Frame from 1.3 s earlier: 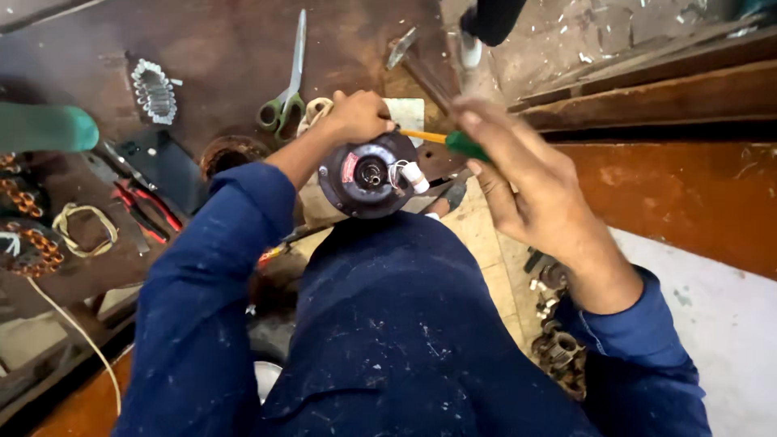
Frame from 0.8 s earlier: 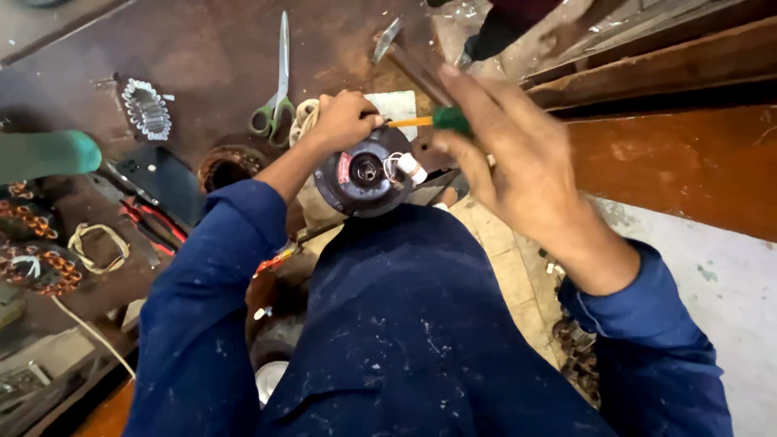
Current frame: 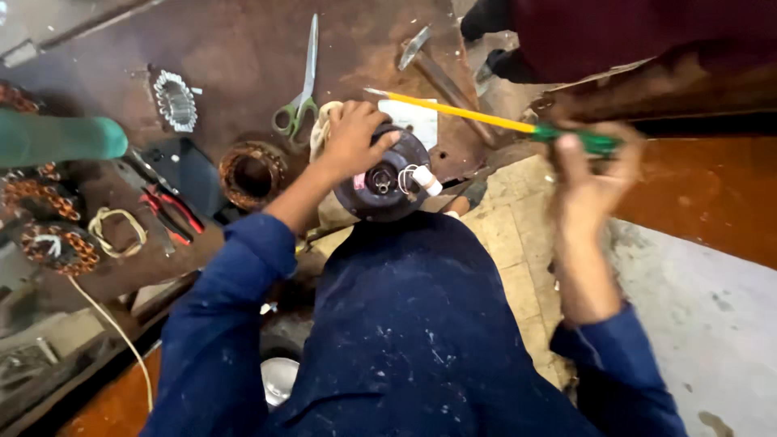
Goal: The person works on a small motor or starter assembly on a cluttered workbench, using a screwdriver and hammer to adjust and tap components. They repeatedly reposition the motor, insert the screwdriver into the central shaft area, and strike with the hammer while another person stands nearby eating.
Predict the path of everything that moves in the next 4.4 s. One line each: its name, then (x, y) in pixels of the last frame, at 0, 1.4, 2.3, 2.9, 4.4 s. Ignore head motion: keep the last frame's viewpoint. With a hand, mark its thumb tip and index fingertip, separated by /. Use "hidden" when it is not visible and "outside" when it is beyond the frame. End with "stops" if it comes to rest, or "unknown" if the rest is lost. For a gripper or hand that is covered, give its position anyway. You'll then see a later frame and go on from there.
round dark brown fan motor: (382, 176) (388, 169) (381, 154) (383, 150) (396, 192)
yellow screwdriver with green handle: (498, 121) (420, 121) stops
hammer with wooden handle: (444, 85) (444, 85) (444, 85) (444, 85) (439, 111)
left hand: (393, 139)/(386, 125) (349, 164)/(336, 157) (379, 169)/(360, 141) (372, 151)/(357, 132) (372, 143)/(363, 149)
right hand: (552, 137)/(582, 124) (412, 151)/(416, 132) (395, 169)/(406, 140) (398, 149)/(403, 129) (433, 126)/(443, 116)

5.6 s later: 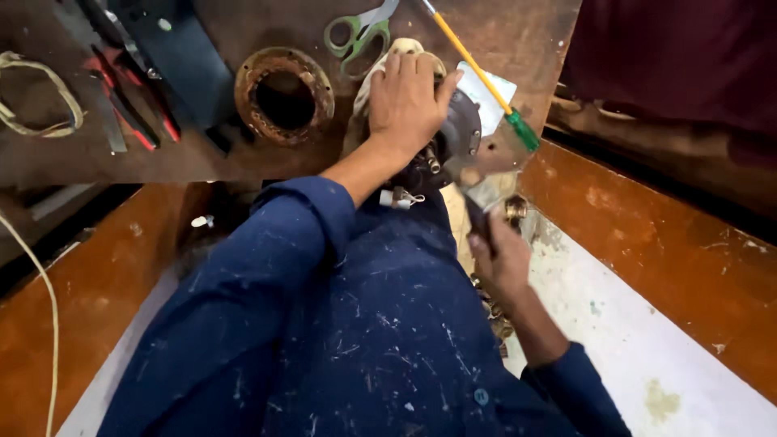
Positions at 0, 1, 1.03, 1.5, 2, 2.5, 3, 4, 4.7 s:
round dark brown fan motor: (435, 131) (442, 136) (441, 133) (441, 134) (438, 127) (440, 141) (442, 141) (490, 232) (494, 255)
hammer with wooden handle: (478, 216) (475, 211) (480, 208) (483, 186) (488, 195) (523, 81) (540, 104) stops
left hand: (460, 76)/(435, 71) (461, 79)/(439, 74) (461, 79)/(439, 73) (459, 74)/(433, 73) (454, 73)/(428, 69) (438, 81)/(419, 74) (414, 193)/(382, 158) (455, 220)/(432, 114) (479, 254)/(451, 132)
right hand: (486, 234)/(503, 202) (469, 231)/(484, 205) (473, 225)/(490, 198) (479, 204)/(498, 177) (477, 211)/(495, 183) (519, 105)/(537, 70) (481, 120)/(494, 98) (532, 299)/(554, 232) (505, 332)/(542, 278)

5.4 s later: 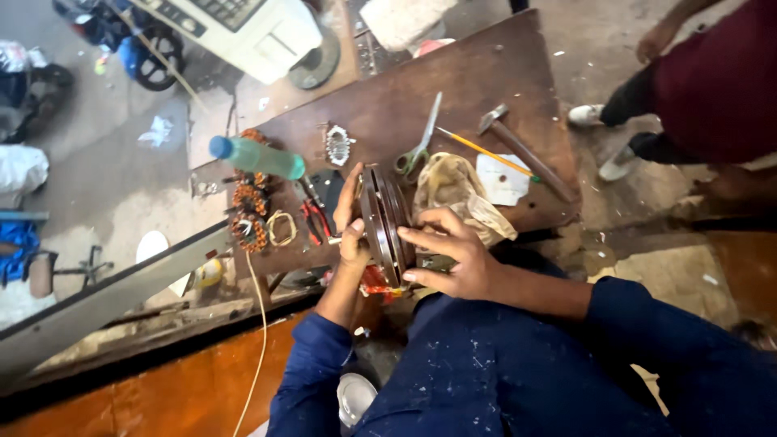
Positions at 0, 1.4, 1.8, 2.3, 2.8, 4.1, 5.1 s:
round dark brown fan motor: (385, 226) (363, 246) (412, 227) (448, 187) (451, 177) (446, 168) (443, 172)
left hand: (359, 222)/(358, 165) (357, 265)/(299, 243) (400, 261)/(348, 217) (445, 208)/(427, 172) (451, 197)/(432, 159) (448, 192)/(423, 159) (440, 183)/(430, 164)
right hand: (411, 279)/(403, 231) (384, 265)/(384, 216) (434, 218)/(429, 188) (460, 191)/(451, 162) (464, 193)/(462, 149) (449, 176)/(452, 169) (454, 181)/(454, 174)

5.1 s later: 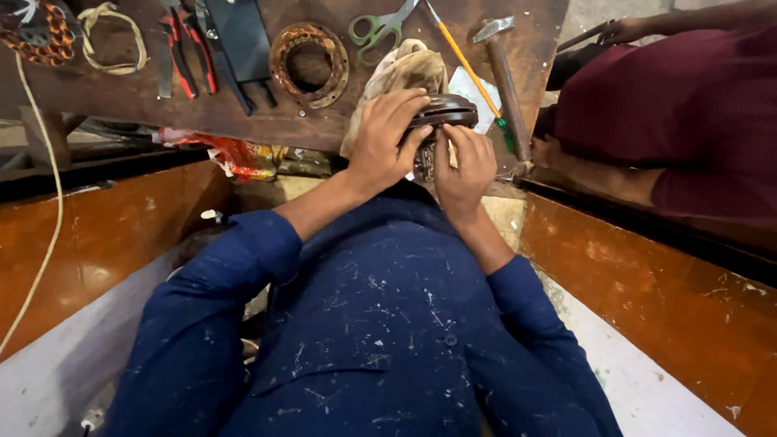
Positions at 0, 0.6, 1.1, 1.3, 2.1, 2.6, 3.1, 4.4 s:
round dark brown fan motor: (435, 117) (434, 114) (434, 116) (429, 113) (423, 124) (411, 126) (412, 120) (412, 127)
yellow screwdriver with green handle: (469, 69) (469, 69) (469, 69) (469, 69) (475, 65) (539, 210) (528, 212) (520, 170)
left hand: (427, 129)/(426, 98) (427, 126)/(425, 99) (428, 134)/(427, 100) (429, 117)/(415, 82) (419, 164)/(390, 90) (433, 160)/(378, 100) (423, 172)/(419, 109) (424, 177)/(420, 117)
right hand: (440, 132)/(448, 126) (437, 133)/(449, 124) (445, 131)/(455, 128) (487, 128)/(493, 132) (500, 140)/(508, 117) (569, 265)/(592, 256) (558, 263)/(574, 259) (583, 207)/(592, 192)

